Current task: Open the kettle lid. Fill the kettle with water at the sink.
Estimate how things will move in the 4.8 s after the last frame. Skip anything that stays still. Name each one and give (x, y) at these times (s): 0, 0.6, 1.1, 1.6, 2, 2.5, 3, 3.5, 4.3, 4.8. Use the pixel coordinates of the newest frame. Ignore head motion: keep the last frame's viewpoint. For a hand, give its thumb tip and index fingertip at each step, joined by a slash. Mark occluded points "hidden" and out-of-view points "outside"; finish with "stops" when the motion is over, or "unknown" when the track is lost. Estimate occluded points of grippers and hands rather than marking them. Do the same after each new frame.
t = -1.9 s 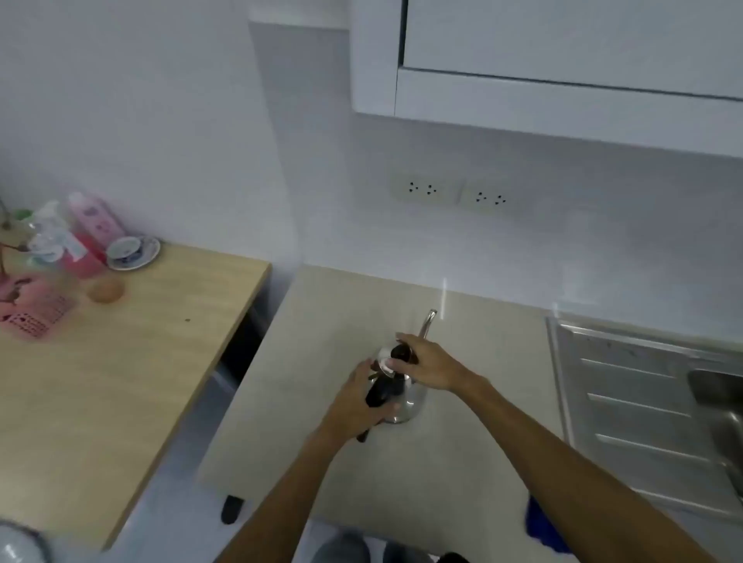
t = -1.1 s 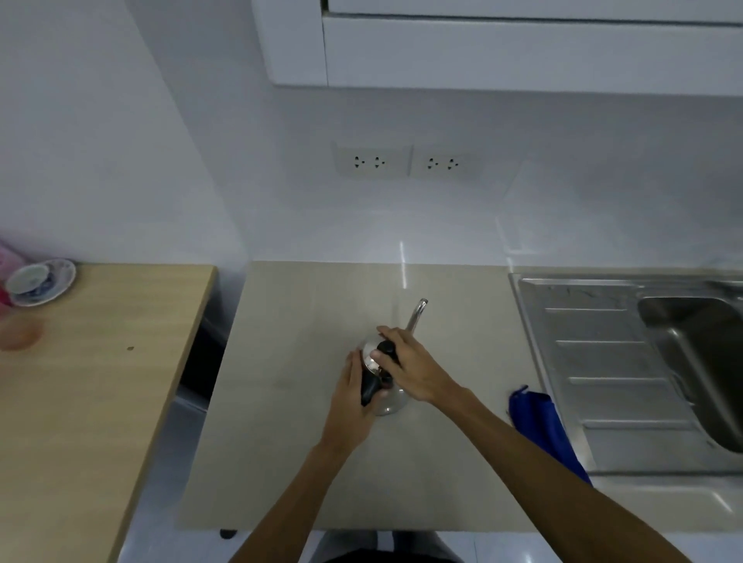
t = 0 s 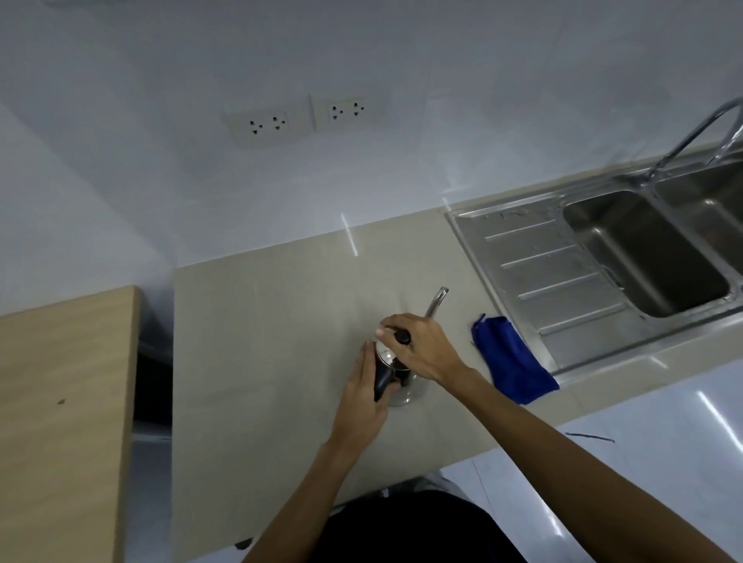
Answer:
steel gooseneck kettle with black handle: (398, 377) (402, 374) (401, 364) (404, 363) (406, 362) (406, 362) (534, 328) outside (734, 254) (729, 242)
round steel kettle lid with black knob: (397, 342) (404, 338) (468, 357) (457, 389) stops
left hand: (394, 382)/(368, 339) (396, 381)/(368, 342) (397, 382)/(366, 342) (397, 385)/(368, 345) (384, 385)/(367, 367) (382, 376)/(381, 403) (521, 351)/(524, 374) outside outside outside
right hand: (379, 327)/(384, 323) (389, 316)/(386, 323) (456, 338)/(461, 331) (450, 380)/(457, 366) (454, 347)/(451, 349) (434, 344)/(415, 342) (553, 313)/(542, 323) outside (715, 240)/(709, 252) (695, 224)/(689, 239)

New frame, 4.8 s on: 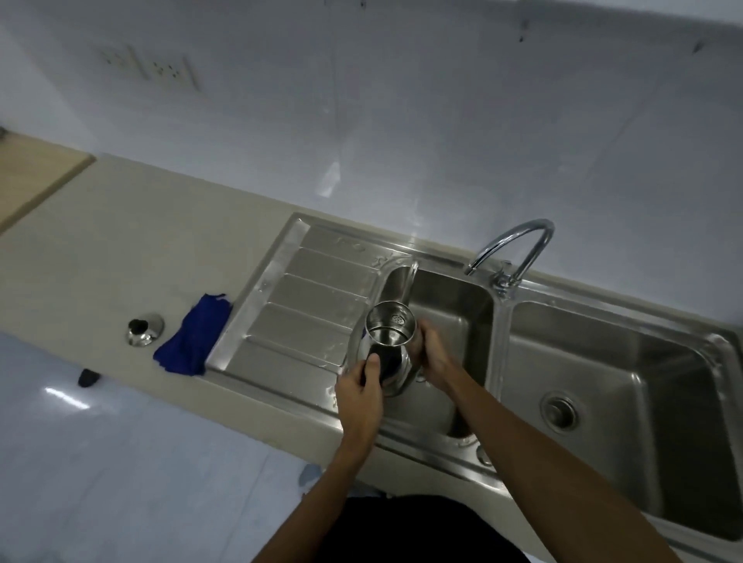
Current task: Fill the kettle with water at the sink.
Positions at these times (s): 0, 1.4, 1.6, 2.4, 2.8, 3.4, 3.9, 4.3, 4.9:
steel gooseneck kettle with black handle: (389, 344) (451, 297) (453, 296) (455, 304) stops
left hand: (374, 354)/(387, 380) (439, 306)/(448, 327) (442, 304)/(448, 327) (449, 316)/(458, 334) stops
right hand: (413, 321)/(394, 331) (502, 278)/(505, 250) (505, 277)/(502, 261) (480, 317)/(466, 318) (475, 317)/(467, 317) stops

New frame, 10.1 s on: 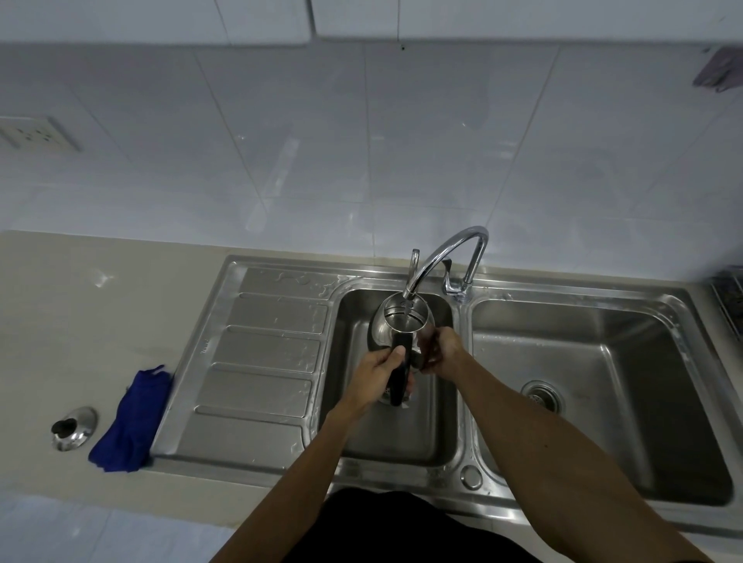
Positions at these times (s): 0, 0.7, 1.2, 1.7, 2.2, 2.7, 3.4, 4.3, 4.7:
left hand: (400, 347)/(413, 366) (400, 346)/(411, 365) (398, 345)/(411, 363) (398, 345)/(411, 364) (398, 342)/(412, 364) (383, 345)/(400, 364) (376, 339)/(387, 360) (381, 335)/(391, 359) (378, 344)/(392, 365)
right hand: (432, 335)/(419, 337) (431, 335)/(419, 335) (429, 333)/(418, 333) (431, 334)/(421, 335) (430, 335)/(419, 335) (430, 336)/(415, 341) (445, 263)/(438, 259) (445, 279)/(447, 272) (457, 281)/(455, 274)

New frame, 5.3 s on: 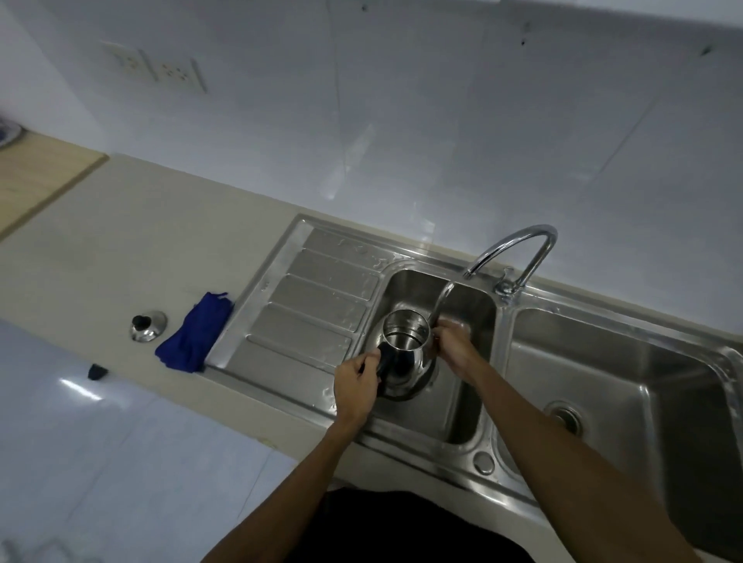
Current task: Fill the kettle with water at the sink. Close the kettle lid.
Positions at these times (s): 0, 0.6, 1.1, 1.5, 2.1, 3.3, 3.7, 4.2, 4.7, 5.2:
steel gooseneck kettle with black handle: (404, 348) (244, 355) (119, 314) (75, 266) (39, 234) (41, 233) stops
left hand: (372, 353)/(379, 381) (210, 351)/(213, 376) (80, 304)/(76, 331) (34, 255)/(38, 280) (22, 229)/(14, 246) (27, 230)/(16, 244) (30, 235)/(18, 250) (32, 234)/(25, 249) (22, 236)/(46, 219) (31, 249)/(52, 215)
right hand: (437, 343)/(421, 335) (311, 338)/(305, 333) (204, 298)/(201, 298) (156, 262)/(156, 262) (112, 247)/(104, 240) (108, 247)/(108, 242) (111, 250)/(112, 245) (115, 251)/(119, 245) (118, 305)/(145, 299) (129, 329)/(143, 316)

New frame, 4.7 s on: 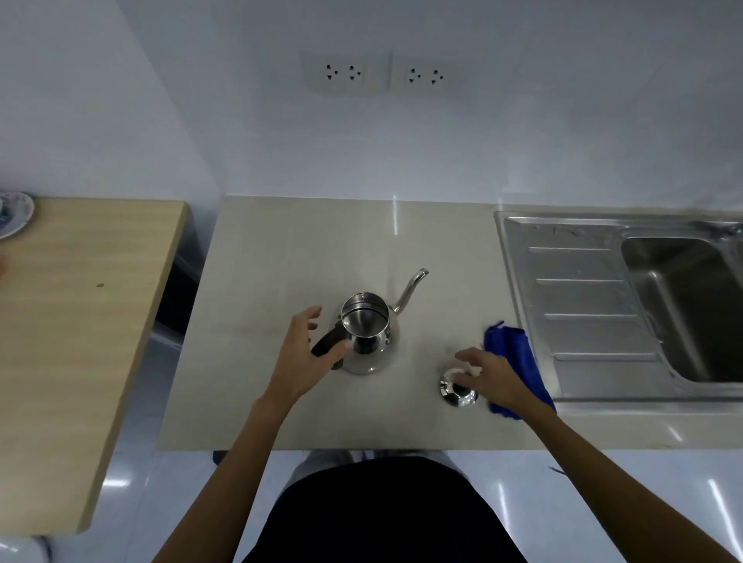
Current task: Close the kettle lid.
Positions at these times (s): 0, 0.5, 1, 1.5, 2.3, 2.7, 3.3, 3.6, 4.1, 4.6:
round steel kettle lid with black knob: (459, 388) (456, 388) (418, 335) (363, 310) stops
left hand: (347, 342)/(320, 310) (365, 354)/(347, 303) (366, 354)/(346, 304) (365, 356)/(347, 303) (364, 356)/(343, 306) (363, 356)/(346, 306) (363, 354)/(341, 307) (363, 353)/(337, 306) (363, 356)/(340, 306) (359, 352)/(335, 304)
right hand: (452, 378)/(455, 359) (465, 398)/(459, 378) (421, 345)/(422, 325) (365, 316)/(363, 299) (367, 316)/(366, 302) (364, 315)/(363, 300) (365, 317)/(367, 303) (367, 316)/(363, 299) (417, 312)/(419, 308) (399, 310)/(398, 304)

